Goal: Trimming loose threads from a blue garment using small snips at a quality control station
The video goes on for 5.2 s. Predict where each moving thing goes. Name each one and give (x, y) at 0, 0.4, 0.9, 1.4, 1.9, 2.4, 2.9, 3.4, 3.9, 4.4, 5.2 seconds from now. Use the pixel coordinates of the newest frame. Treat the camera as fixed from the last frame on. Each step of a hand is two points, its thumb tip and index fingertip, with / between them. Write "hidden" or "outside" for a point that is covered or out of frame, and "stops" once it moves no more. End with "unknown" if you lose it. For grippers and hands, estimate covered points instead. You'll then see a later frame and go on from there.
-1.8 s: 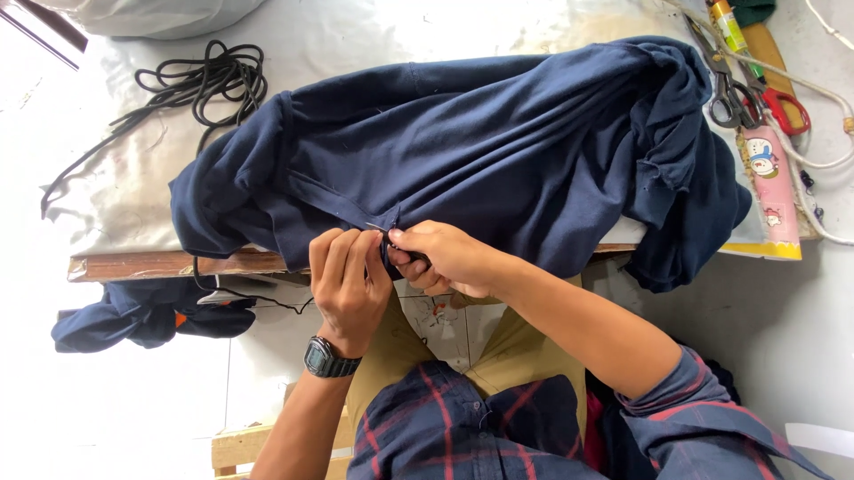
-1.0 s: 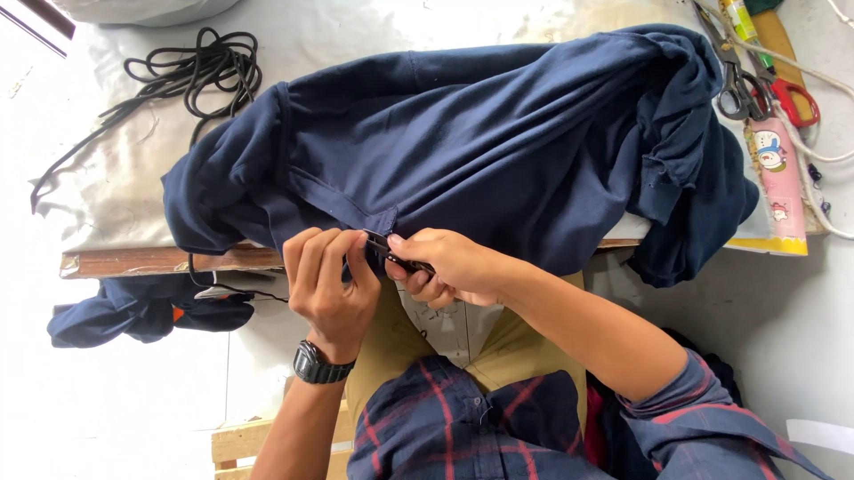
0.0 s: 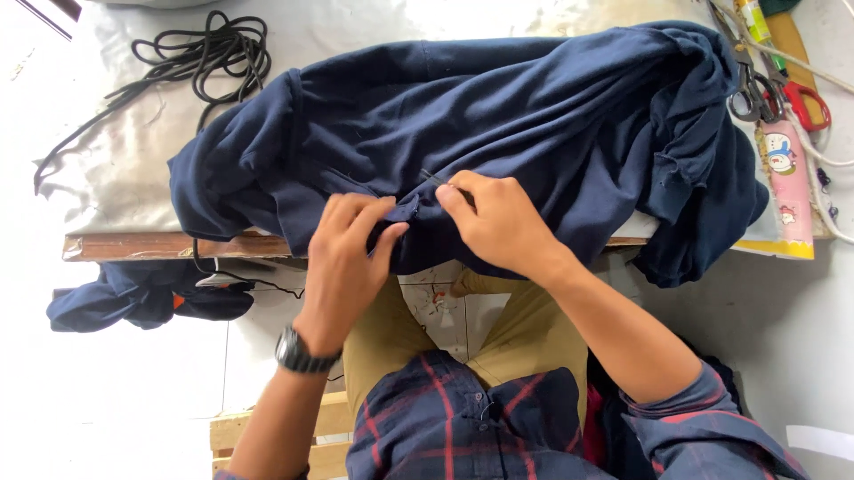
navy blue hoodie: (467, 144) (471, 140) (470, 140) (472, 138) (470, 139) (483, 135) (485, 135) (482, 123) (493, 122) stops
small black thread snips: (447, 187) (455, 188) (447, 184) (404, 187) (403, 192) (393, 180) (377, 168) (428, 145) (433, 149) (468, 130) (469, 129)
left hand: (402, 220)/(394, 207) (399, 214)/(392, 226) (338, 179)/(340, 174) (342, 168)/(338, 176) (354, 181)/(355, 182) (349, 169)/(346, 177) (350, 166)/(348, 182) (348, 143)/(346, 106) (312, 131)/(309, 135) (443, 198)/(446, 214) outside
right hand: (441, 188)/(445, 202) (451, 192)/(452, 203) (442, 196)/(447, 180) (408, 198)/(412, 184) (403, 203)/(408, 190) (385, 190)/(395, 183) (367, 171)/(375, 168) (418, 150)/(426, 148) (421, 150)/(427, 148) (471, 144)/(468, 148) (472, 146)/(465, 151)

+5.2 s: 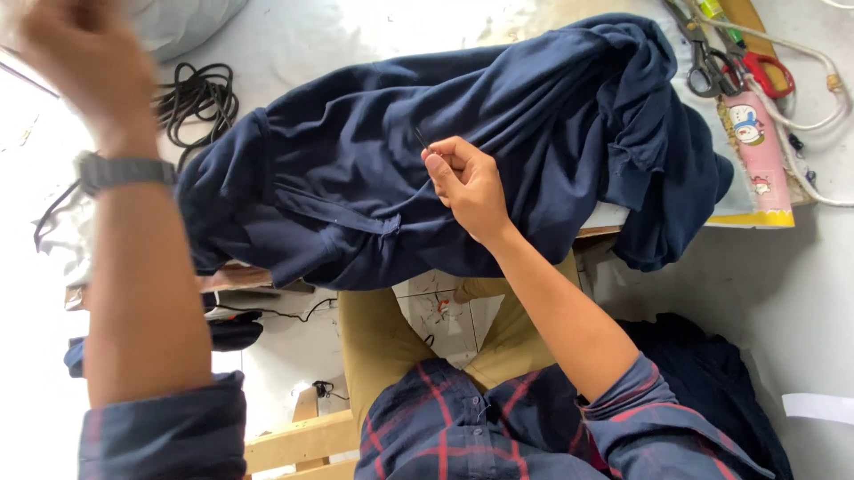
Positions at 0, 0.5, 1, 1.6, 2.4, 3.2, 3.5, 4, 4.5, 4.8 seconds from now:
navy blue hoodie: (454, 131) (446, 157) (456, 159) (439, 131) (480, 162) (470, 161) (473, 158) (462, 167) (456, 181) (456, 185)
small black thread snips: (424, 143) (482, 273) (766, 76) (619, 56) hidden (525, 219) (474, 226) (553, 146) (539, 131) (501, 171)
left hand: outside/(110, 31) (356, 268)/(348, 268) (269, 243)/(193, 165) (235, 115)/(171, 89) (314, 277)/(294, 250) (278, 259)/(255, 249) (325, 274)/(317, 251) (161, 193)/(184, 199) (237, 128)/(205, 131) (437, 223)/(437, 175)
right hand: (429, 158)/(425, 163) (494, 265)/(486, 248) (772, 80)/(789, 26) (567, 31)/(617, 61) (745, 1)/outside (491, 219)/(503, 188) (477, 221)/(465, 190) (515, 148)/(526, 145) (492, 136)/(500, 114) (509, 172)/(491, 162)

